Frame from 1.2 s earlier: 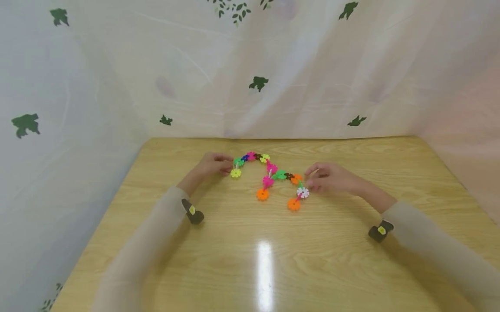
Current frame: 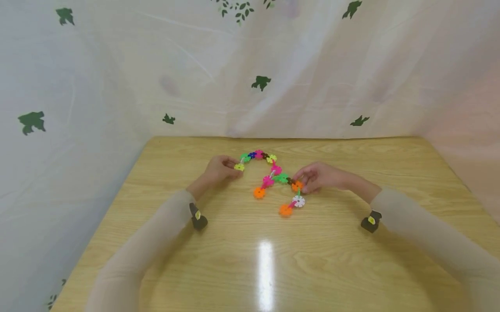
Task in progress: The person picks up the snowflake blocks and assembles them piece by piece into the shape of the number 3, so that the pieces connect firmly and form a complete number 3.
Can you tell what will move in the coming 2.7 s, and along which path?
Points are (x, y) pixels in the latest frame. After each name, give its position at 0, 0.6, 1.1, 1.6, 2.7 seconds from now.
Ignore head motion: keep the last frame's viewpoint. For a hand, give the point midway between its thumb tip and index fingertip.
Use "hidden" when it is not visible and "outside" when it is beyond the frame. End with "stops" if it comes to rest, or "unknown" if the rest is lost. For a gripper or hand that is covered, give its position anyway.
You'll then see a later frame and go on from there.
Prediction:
left hand: (241, 169) (251, 160) stops
right hand: (299, 187) (298, 197) (294, 200) (291, 199) (289, 201)

